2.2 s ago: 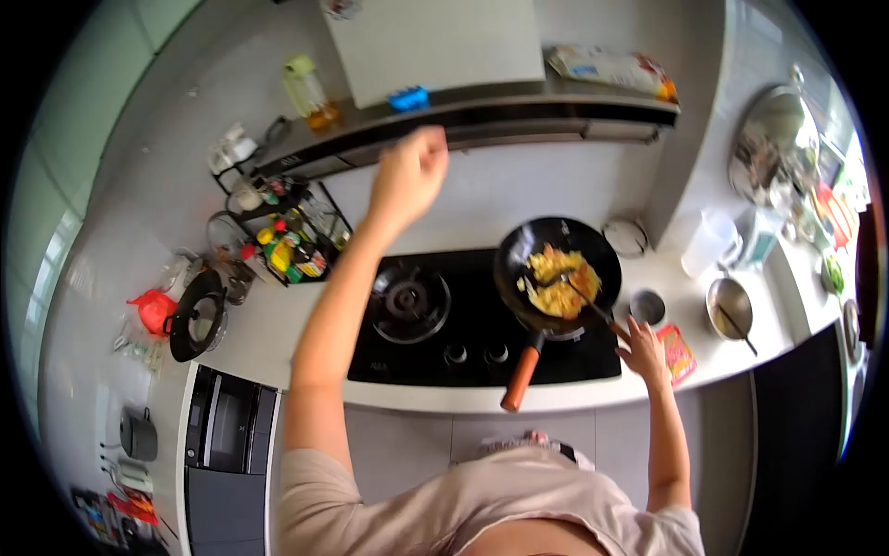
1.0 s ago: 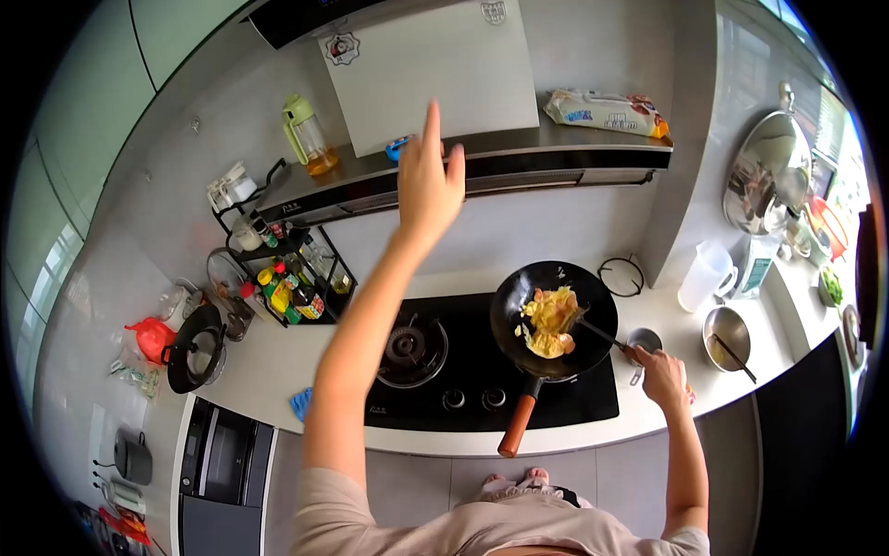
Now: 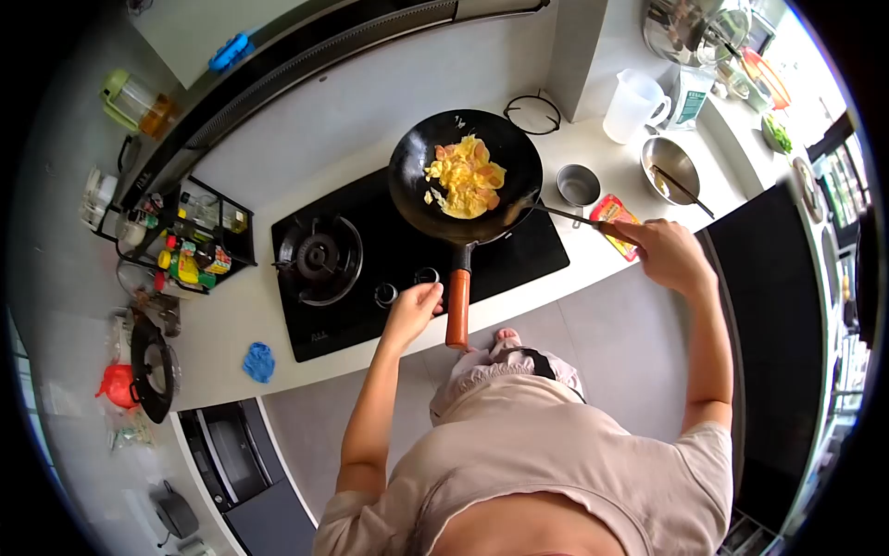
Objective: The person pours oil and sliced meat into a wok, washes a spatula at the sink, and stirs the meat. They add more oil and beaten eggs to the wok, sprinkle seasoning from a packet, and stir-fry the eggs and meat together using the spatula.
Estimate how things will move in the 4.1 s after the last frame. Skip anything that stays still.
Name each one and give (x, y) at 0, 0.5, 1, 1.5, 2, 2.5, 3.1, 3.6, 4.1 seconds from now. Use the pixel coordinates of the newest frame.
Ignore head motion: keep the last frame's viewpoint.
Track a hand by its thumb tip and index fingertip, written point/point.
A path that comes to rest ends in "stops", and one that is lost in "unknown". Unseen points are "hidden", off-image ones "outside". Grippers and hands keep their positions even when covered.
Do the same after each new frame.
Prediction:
metal spatula with wooden handle: (572, 218) (522, 188) (506, 199) (497, 177) (508, 206) (510, 193) (516, 185) (507, 203) (500, 219)
left hand: (438, 285)/(439, 291) (470, 294)/(471, 300) stops
right hand: (645, 250)/(620, 224) (581, 222)/(573, 215) (556, 227)/(548, 231) (549, 197)/(537, 190) (557, 213)/(565, 223) (557, 227)/(548, 222) (568, 240)/(560, 212) (544, 243)/(530, 215) (557, 257)/(530, 232)

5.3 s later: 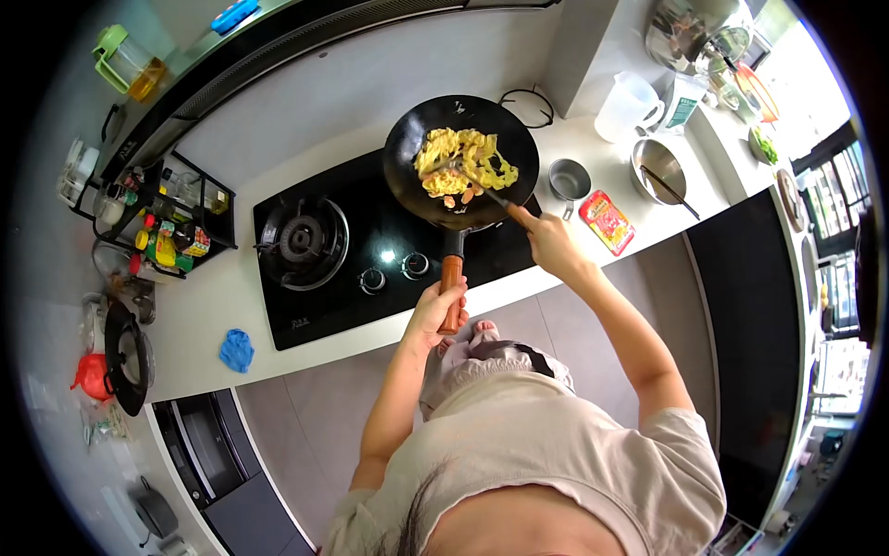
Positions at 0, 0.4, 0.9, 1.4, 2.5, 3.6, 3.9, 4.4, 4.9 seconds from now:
metal spatula with wooden handle: (490, 193) (491, 192) (527, 184) (524, 207) (520, 178) (506, 205) (510, 209) (521, 226) (521, 226)
red seasoning packet: (607, 222) (607, 222) (607, 222) (607, 222) (607, 222) (607, 222) (607, 222) (656, 207) (725, 199)
left hand: (463, 284)/(465, 281) (463, 285)/(465, 281) (464, 286)/(466, 282) (464, 285)/(466, 282) (464, 286)/(465, 282) (463, 284)/(465, 284) (431, 279)/(467, 286) (565, 298)/(567, 301) (655, 234)/(640, 212)
right hand: (538, 237)/(517, 206) (537, 230)/(515, 204) (593, 222)/(562, 198) (589, 247)/(559, 223) (556, 204)/(550, 207) (549, 253)/(536, 223) (542, 270)/(537, 235) (608, 228)/(627, 207) (642, 236)/(644, 224)

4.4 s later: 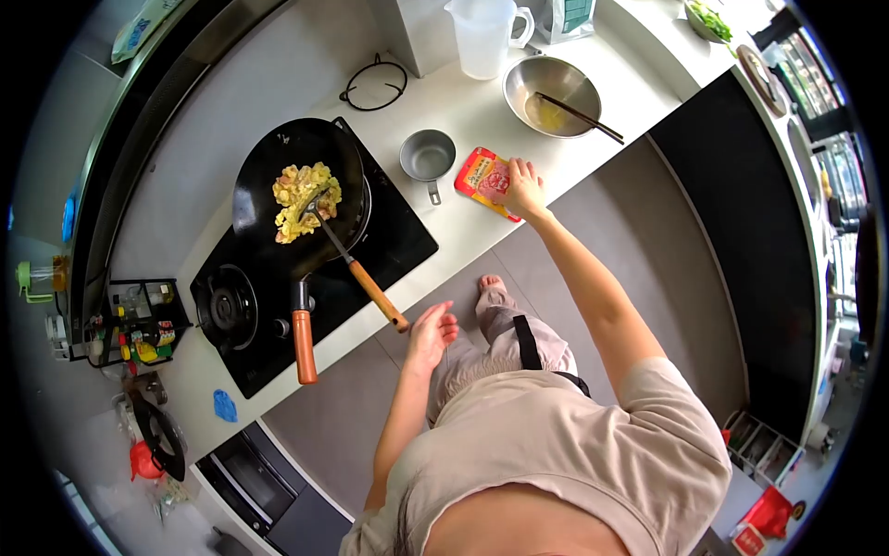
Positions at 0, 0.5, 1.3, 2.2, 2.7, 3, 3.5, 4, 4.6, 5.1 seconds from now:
red seasoning packet: (489, 182) (510, 189) (362, 269) (251, 251) (288, 185) (260, 201) (227, 201) (224, 199) (228, 197) (220, 190)
left hand: (441, 305)/(450, 304) (503, 218)/(469, 196) (341, 226)/(333, 234) (225, 216)/(236, 221) (228, 238)/(214, 219) (246, 226)/(240, 219) (219, 208)/(219, 208) (221, 198)/(219, 193) (226, 197)/(225, 196) (229, 199)/(224, 194)
right hand: (495, 193)/(514, 158) (513, 208)/(515, 189) (354, 226)/(358, 217) (258, 233)/(256, 230) (290, 136)/(300, 131) (281, 168)/(283, 175) (228, 170)/(227, 164) (227, 171)/(228, 165) (231, 172)/(228, 169) (229, 159)/(223, 155)

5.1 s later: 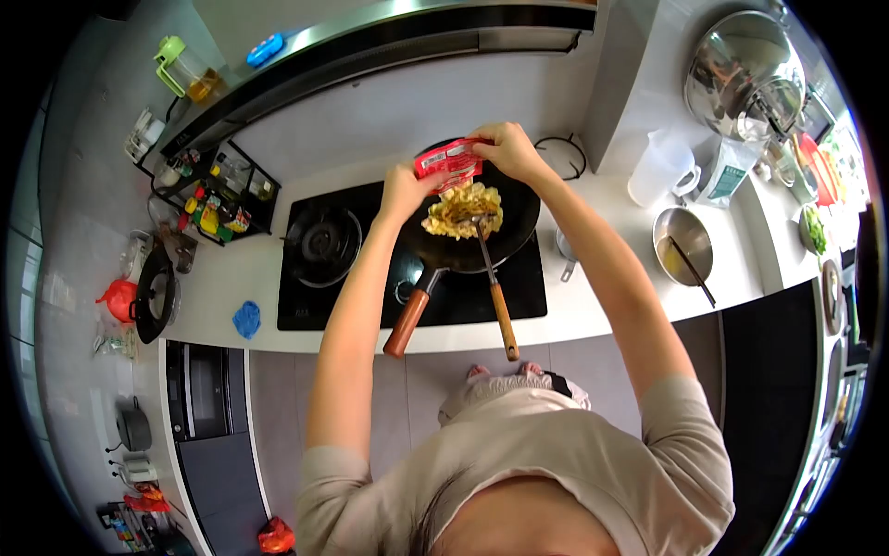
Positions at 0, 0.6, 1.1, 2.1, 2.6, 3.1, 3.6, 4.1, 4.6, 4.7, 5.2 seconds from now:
metal spatula with wooden handle: (490, 274) (490, 274) (490, 274) (490, 274) (490, 274) (490, 274) (518, 259) (484, 241) (483, 272) (497, 252) (477, 244)
red seasoning packet: (449, 164) (463, 170) (466, 181) (581, 181) (624, 282) (615, 280) stops
left hand: (443, 174)/(437, 166) (452, 182)/(441, 184) (457, 194)/(446, 185) (526, 205)/(506, 192) (608, 277)/(607, 276) (597, 292)/(594, 273) (410, 321)/(409, 313) (414, 323)/(419, 319) stops
right hand: (472, 147)/(464, 138) (485, 164)/(478, 153) (492, 181)/(490, 175) (597, 215)/(593, 214) (631, 297)/(627, 295) (589, 304)/(599, 294) (564, 314)/(545, 279) (513, 295)/(508, 265) (525, 318)/(511, 288) (526, 299)/(513, 270) (506, 290)/(497, 261)

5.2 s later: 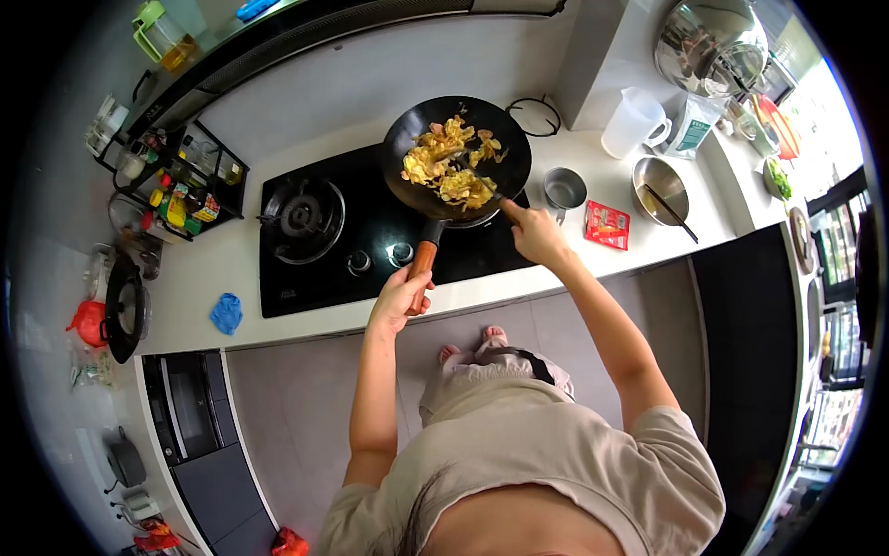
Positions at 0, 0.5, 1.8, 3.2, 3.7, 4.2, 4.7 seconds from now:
metal spatula with wooden handle: (485, 185) (503, 197) (471, 200) (473, 162) (529, 201) (490, 211) (493, 202)
right hand: (520, 227)/(506, 200) (556, 235)/(534, 215) (518, 241)/(502, 217) (518, 183)/(503, 174) (593, 228)/(566, 213) (545, 251)/(529, 225) (539, 243)/(520, 217)

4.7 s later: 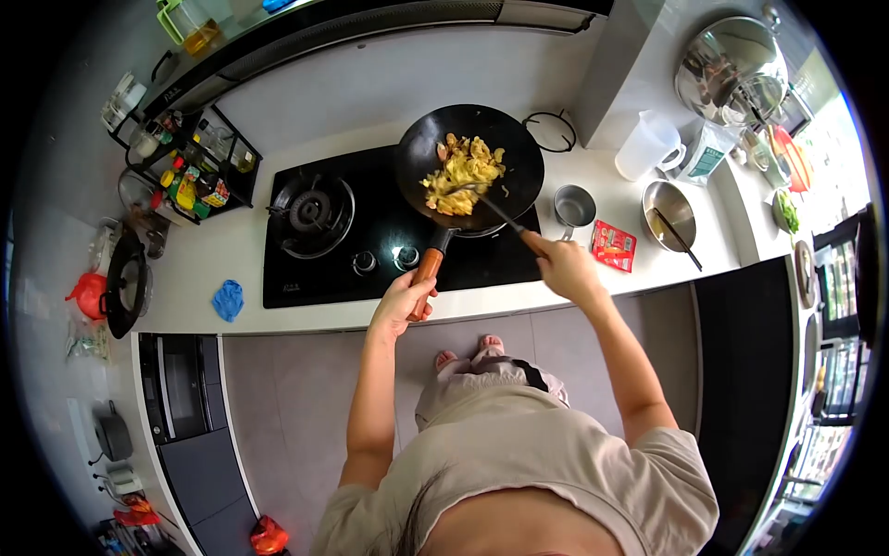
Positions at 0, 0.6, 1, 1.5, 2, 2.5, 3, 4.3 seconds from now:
metal spatula with wooden handle: (503, 215) (550, 234) (530, 240) (507, 177) (500, 202) (523, 192) (499, 198) (501, 205)
right hand: (545, 260)/(528, 233) (608, 276)/(582, 249) (587, 285)/(570, 258) (533, 219)/(524, 195) (534, 240)/(518, 219) (567, 236)/(551, 215) (533, 242)/(522, 216) (536, 247)/(523, 227)

